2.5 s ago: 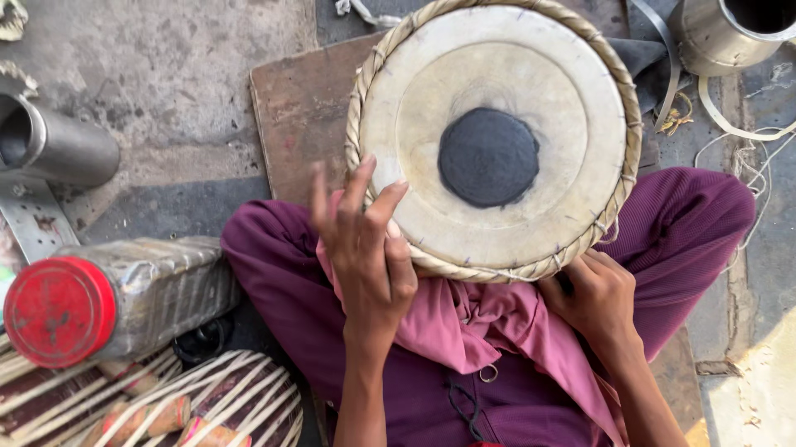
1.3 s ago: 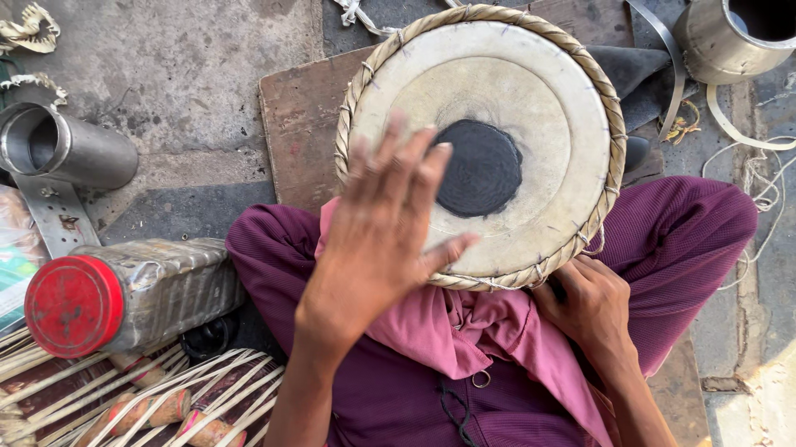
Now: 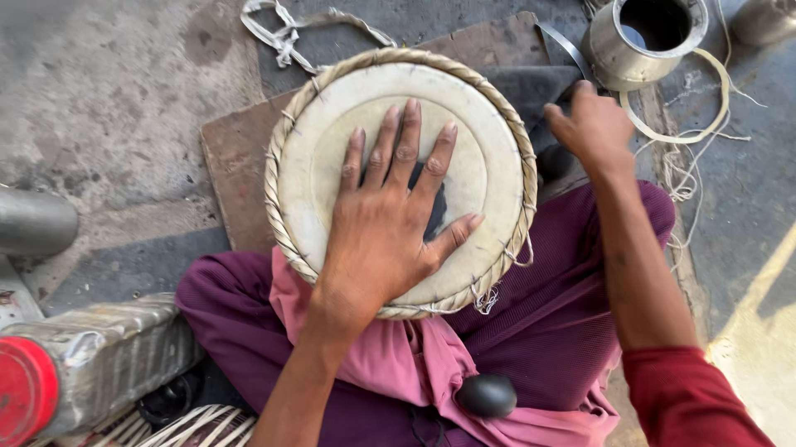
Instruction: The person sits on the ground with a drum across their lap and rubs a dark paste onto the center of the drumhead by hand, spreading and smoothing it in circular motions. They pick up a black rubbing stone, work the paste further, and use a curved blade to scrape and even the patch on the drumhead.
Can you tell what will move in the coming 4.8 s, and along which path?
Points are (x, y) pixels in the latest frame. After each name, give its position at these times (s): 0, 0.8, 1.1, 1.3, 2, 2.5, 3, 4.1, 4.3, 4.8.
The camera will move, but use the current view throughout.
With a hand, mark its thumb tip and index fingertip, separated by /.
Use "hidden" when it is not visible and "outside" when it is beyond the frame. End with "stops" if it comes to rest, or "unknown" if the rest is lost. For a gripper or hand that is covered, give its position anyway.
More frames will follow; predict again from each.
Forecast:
tabla drum with cream head: (400, 184) (393, 179) (394, 180) (393, 178) (394, 174) (395, 170) (392, 168) stops
dark grey paste mat: (537, 97) (489, 50) (496, 50) stops
left hand: (476, 218)/(448, 124) (467, 217)/(442, 125) (466, 216)/(441, 125) (461, 219)/(439, 128) (464, 221)/(440, 128) (460, 212)/(440, 126) (461, 212)/(437, 128) (448, 201)/(428, 128) stops
right hand: (542, 118)/(579, 105) (586, 65)/(589, 52) (597, 25)/outside (579, 25)/outside (469, 129)/(460, 104) (485, 120)/(469, 102) (461, 120)/(458, 94) (478, 113)/(479, 95) (469, 120)/(471, 103) (478, 104)/(479, 94)

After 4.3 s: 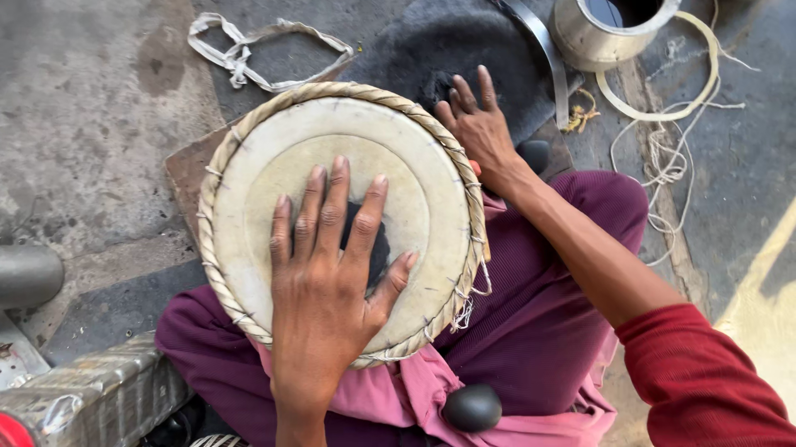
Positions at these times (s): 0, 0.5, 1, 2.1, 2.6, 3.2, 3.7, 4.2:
right hand: (448, 125)/(449, 105) (456, 108)/(456, 95) (447, 133)/(450, 118) (436, 135)/(437, 123) (478, 104)/(480, 90) (449, 141)/(445, 119) (467, 122)/(465, 112) (440, 149)/(433, 123)

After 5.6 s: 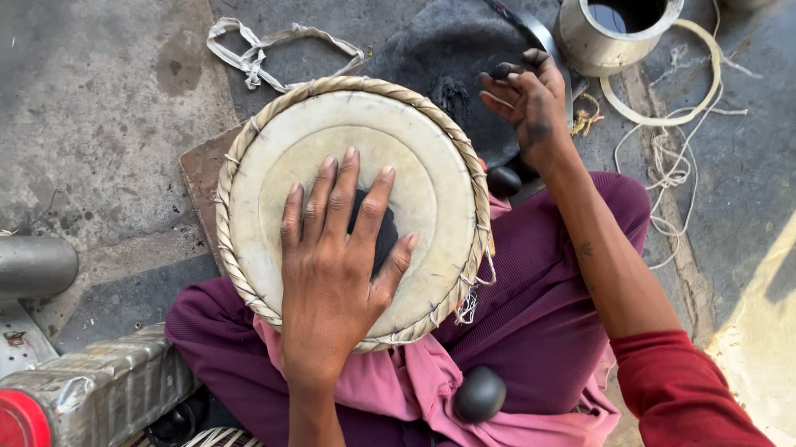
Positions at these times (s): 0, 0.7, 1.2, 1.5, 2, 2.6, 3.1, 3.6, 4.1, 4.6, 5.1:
tabla drum with cream head: (352, 214) (400, 187) (370, 190) (320, 202) (371, 186) (387, 185) (350, 180) (353, 181) (358, 168) stops
black rubbing stone: (479, 395) (493, 382) (500, 375) (512, 387) outside hidden hidden hidden hidden hidden hidden
left hand: (411, 236)/(387, 168) (526, 406)/(517, 326) (529, 405)/(493, 364) (539, 420)/(520, 375) outside/(420, 429) (336, 193)/(325, 164) (260, 115)/(257, 121) (271, 79)/(263, 81) (359, 93)/(350, 92) (341, 100)/(332, 102) (260, 51)/(255, 58)
right hand: (516, 82)/(524, 59) (510, 81)/(523, 40) (473, 144)/(548, 74) (421, 179)/(461, 121) (473, 160)/(514, 72) (486, 140)/(536, 66) (442, 138)/(491, 57) (438, 132)/(515, 51) (459, 132)/(530, 57) (475, 126)/(549, 62) (471, 127)/(538, 72)

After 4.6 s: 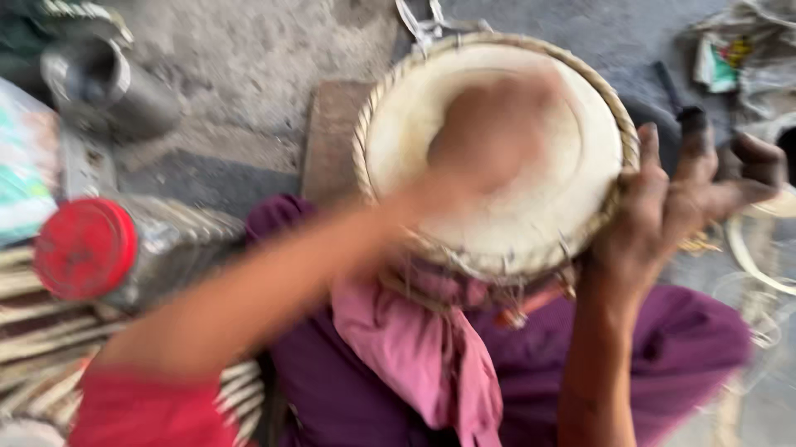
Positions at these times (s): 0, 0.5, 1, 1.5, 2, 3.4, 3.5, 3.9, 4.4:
tabla drum with cream head: (496, 166) (501, 167) (484, 179) (478, 177) (490, 168) (481, 178) (475, 173) (482, 189) (479, 180)
left hand: (534, 98)/(524, 94) (488, 17)/(477, 21) (505, 105)/(493, 106) (470, 149)/(457, 150) (442, 49)/(430, 58) (457, 26)/(444, 40) (516, 125)/(498, 130) (468, 139)/(451, 145) (490, 181)/(471, 185)
right hand: (643, 184)/(770, 163) (641, 184)/(755, 167) (623, 201)/(742, 199) (616, 188)/(746, 182) (620, 180)/(734, 153) (587, 219)/(659, 202) (584, 227)/(645, 206) (599, 230)/(741, 241) (613, 232)/(750, 233)

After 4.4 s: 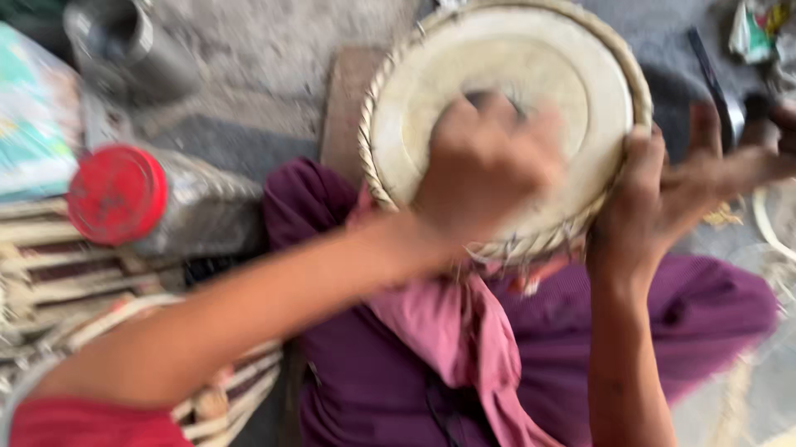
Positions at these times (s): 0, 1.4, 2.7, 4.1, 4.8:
tabla drum with cream head: (505, 134) (564, 195) (547, 188) (534, 194) (539, 187)
left hand: (519, 132)/(498, 137) (404, 240)/(405, 205) (534, 94)/(548, 50) (523, 93)/(539, 55) (527, 85)/(541, 45)
right hand: (647, 187)/outside (624, 330)/(750, 372) (535, 277)/(523, 275) (516, 272)/(501, 244) (568, 250)/(569, 225)

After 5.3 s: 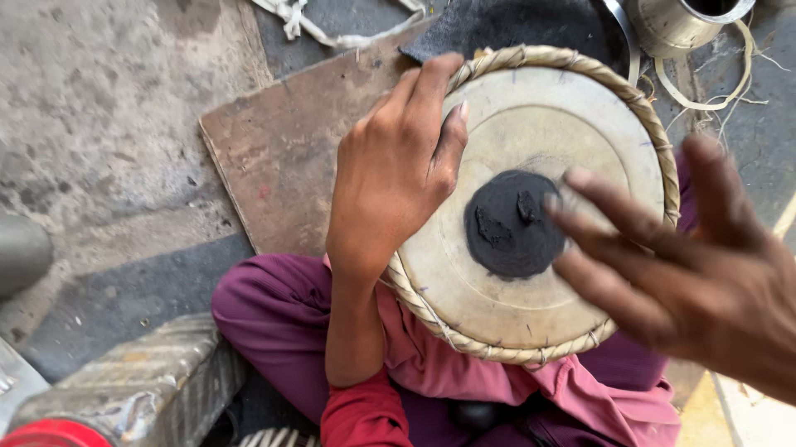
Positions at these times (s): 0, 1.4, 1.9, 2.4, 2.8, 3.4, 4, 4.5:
tabla drum with cream head: (530, 205) (529, 204) (513, 214) (510, 215) (514, 215) (526, 200) stops
left hand: (459, 108)/(452, 62) (459, 107)/(453, 57) (420, 143)/(413, 84) (423, 141)/(404, 85) (428, 139)/(411, 81) (443, 118)/(432, 69) stops
right hand: (588, 274)/(564, 258) (636, 229)/(602, 222) (584, 63)/(584, 32) (542, 100)/(529, 80) (559, 94)/(552, 79) (572, 253)/(543, 236) (585, 267)/(577, 251) (577, 281)/(566, 268)

